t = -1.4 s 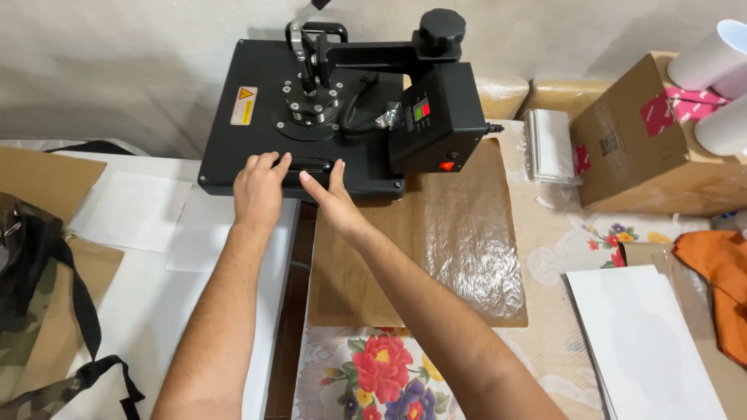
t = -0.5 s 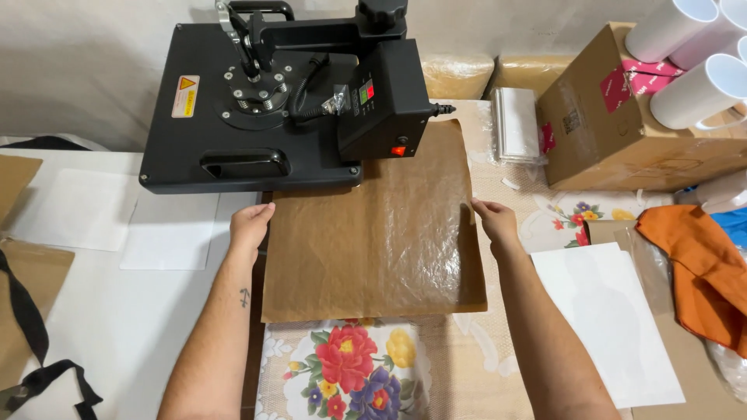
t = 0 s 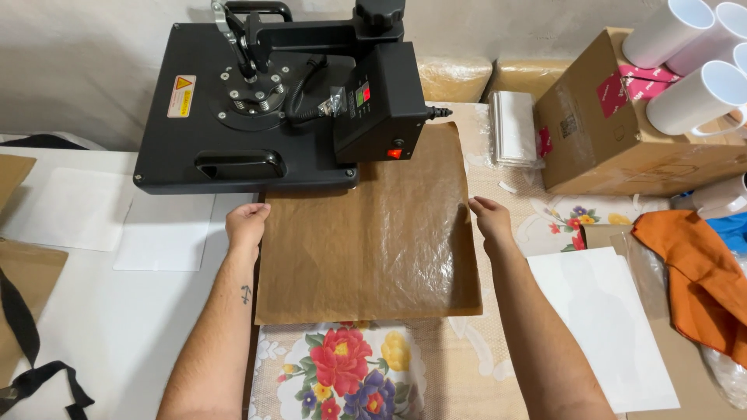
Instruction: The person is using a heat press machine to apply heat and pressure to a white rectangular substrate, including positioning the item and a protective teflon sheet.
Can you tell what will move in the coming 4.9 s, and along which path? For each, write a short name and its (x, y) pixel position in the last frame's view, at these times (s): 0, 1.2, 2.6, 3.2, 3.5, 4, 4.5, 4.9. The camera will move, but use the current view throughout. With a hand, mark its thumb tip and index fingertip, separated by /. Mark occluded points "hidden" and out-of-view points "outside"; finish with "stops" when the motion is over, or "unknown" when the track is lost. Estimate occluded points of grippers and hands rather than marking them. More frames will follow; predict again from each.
brown teflon sheet: (369, 229) (366, 234) outside (379, 356) (379, 343) (385, 382) stops
tan cardboard strip: hidden hidden (376, 278) (376, 278) (376, 278) (376, 278) (376, 280) (380, 333)
left hand: (268, 207)/(265, 206) (253, 208)/(253, 210) outside (280, 321)/(271, 316) (287, 308)/(276, 301) (284, 306)/(281, 295) (298, 287)/(320, 277) (275, 351)/(313, 328)
right hand: (467, 200)/(474, 199) (476, 200)/(478, 201) (650, 415)/(650, 397) (476, 310)/(478, 306) (472, 307)/(480, 292) (464, 303)/(470, 289) (451, 283)/(447, 272) (462, 351)/(452, 329)

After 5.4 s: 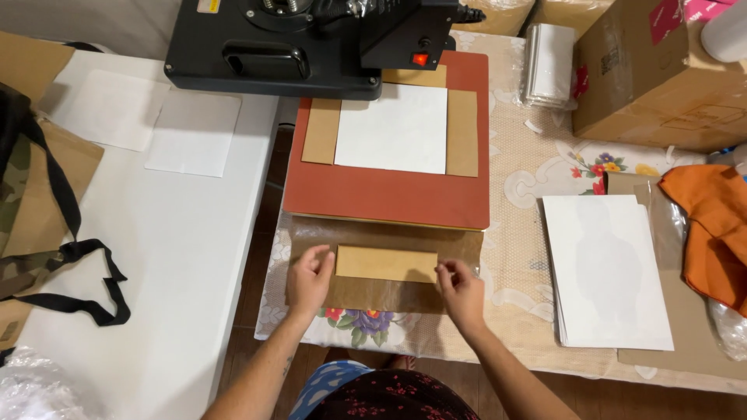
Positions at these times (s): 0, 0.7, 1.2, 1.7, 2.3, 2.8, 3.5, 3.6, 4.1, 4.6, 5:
tan cardboard strip: (462, 133) (462, 133) (462, 133) (462, 133) (459, 129) (461, 128) (463, 127) (462, 128) (467, 125) (467, 125) (468, 116)
left hand: (334, 258)/(330, 249) (326, 171)/(300, 145) (323, 166)/(297, 140) (323, 168)/(286, 141) (302, 172)/(273, 149) (289, 182)/(276, 160) (295, 181)/(284, 160) (297, 182)/(285, 159) (318, 183)/(315, 166) (326, 175)/(319, 161) (325, 171)/(315, 158)
right hand: (438, 268)/(437, 266) (447, 218)/(450, 213) (469, 208)/(473, 202) (453, 189)/(472, 172) (444, 180)/(471, 166) (453, 179)/(478, 163) (450, 173)/(482, 160) (451, 173)/(483, 160) (439, 168)/(458, 159) (444, 165)/(455, 167) (452, 142)/(464, 141)

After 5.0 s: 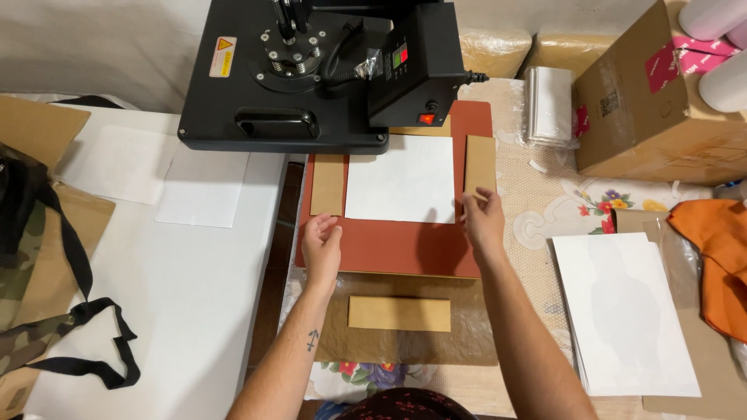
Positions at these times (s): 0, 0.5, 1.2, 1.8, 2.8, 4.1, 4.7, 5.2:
white square substrate: (400, 178) (400, 178) (400, 178) (400, 178) (401, 198) (403, 236) (392, 267) (234, 309)
tan cardboard strip: (480, 169) (475, 192) (481, 180) stops
left hand: (339, 229)/(329, 215) (347, 192)/(334, 191) (332, 204)/(338, 208) (322, 196)/(328, 210) (334, 211)/(331, 224) (351, 275)/(356, 276) (339, 308)/(341, 302) (180, 377)/(184, 371)
right hand: (465, 196)/(476, 192) (480, 124)/(474, 140) (491, 189)/(484, 195) (481, 197)/(475, 207) (474, 218)/(470, 228) (446, 290)/(444, 297) (451, 290)/(446, 295) (287, 308)/(283, 304)

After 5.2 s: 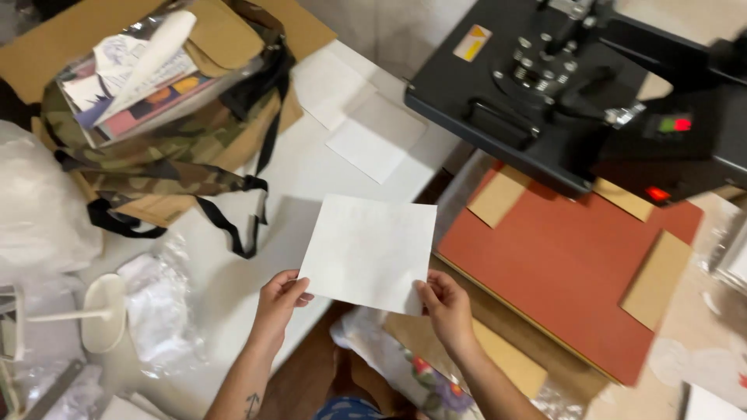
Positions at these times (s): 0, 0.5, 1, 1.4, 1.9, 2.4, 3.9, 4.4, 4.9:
white square substrate: (370, 253) (342, 212) (314, 182) (307, 175) stops
tan cardboard strip: (500, 196) (500, 196) (500, 196) (500, 196) (500, 196) (500, 196) (511, 305) (531, 365) (531, 365)
left hand: (306, 280)/(307, 277) (289, 202)/(275, 206) (249, 205)/(234, 213) (259, 213)/(240, 211) (429, 284)/(427, 256) outside (464, 343)/(453, 298) (457, 374)/(457, 321) (445, 369)/(438, 334)
right hand: (421, 282)/(415, 275) (369, 240)/(375, 241) (331, 212)/(337, 213) (325, 210)/(336, 214) (474, 341)/(470, 333) outside (635, 379)/(631, 375) (650, 345)/(670, 340) (613, 295)/(666, 310)

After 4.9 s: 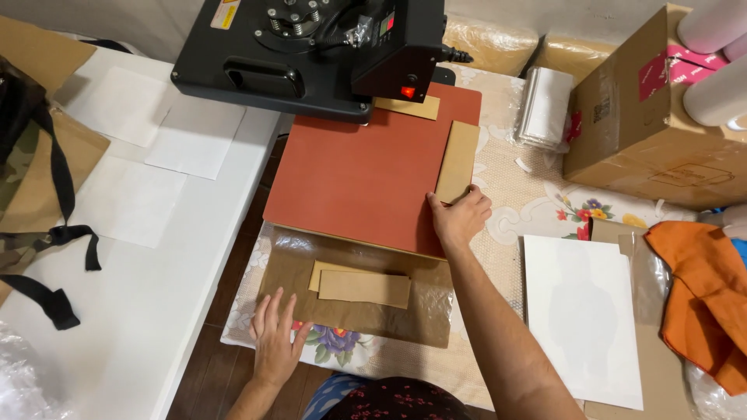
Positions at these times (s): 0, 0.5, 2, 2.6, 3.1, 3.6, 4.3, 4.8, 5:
tan cardboard strip: (458, 161) (474, 168) (365, 290) (365, 290) (365, 290) (365, 290) hidden hidden hidden
tan cardboard strip: (407, 106) (407, 106) (409, 111) (412, 113) (415, 122) (454, 201) (377, 291) (364, 288) (369, 288)
left hand: (311, 325)/(295, 297) (314, 323)/(302, 296) (295, 335)/(282, 319) (279, 325)/(269, 315) (338, 268)/(323, 242) (403, 219)/(428, 173) (346, 308)/(356, 260) (309, 252)/(305, 272) (329, 252)/(316, 273)
right hand: (430, 195)/(473, 190) (462, 206)/(502, 196) (428, 121)/(441, 104) (433, 124)/(441, 101) (445, 150)/(457, 126) (490, 227)/(498, 196) (407, 321)/(412, 280) (435, 279)/(427, 291) (432, 278)/(425, 290)

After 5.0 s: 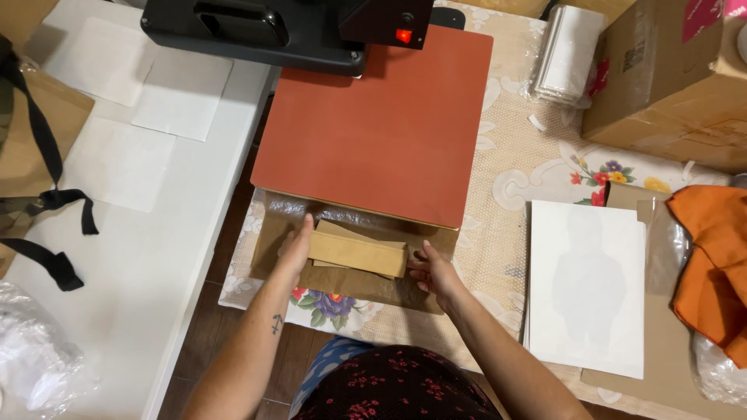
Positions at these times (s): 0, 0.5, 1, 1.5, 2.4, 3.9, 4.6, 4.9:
tan cardboard strip: (356, 252) (364, 260) (442, 277) (508, 239) (523, 136) (514, 142) stops
left hand: (314, 214)/(305, 236) (315, 209)/(315, 237) (384, 239)/(383, 272) (440, 244)/(453, 273) (480, 174)/(486, 185) (352, 136)/(354, 132) (402, 21)/outside (399, 18)/outside
right hand: (426, 242)/(419, 254) (430, 243)/(422, 258) (499, 246)/(497, 260) (532, 168)/(540, 179) (510, 90)/(521, 78) (368, 151)/(364, 137) (493, 258)/(494, 253) (499, 259)/(499, 254)

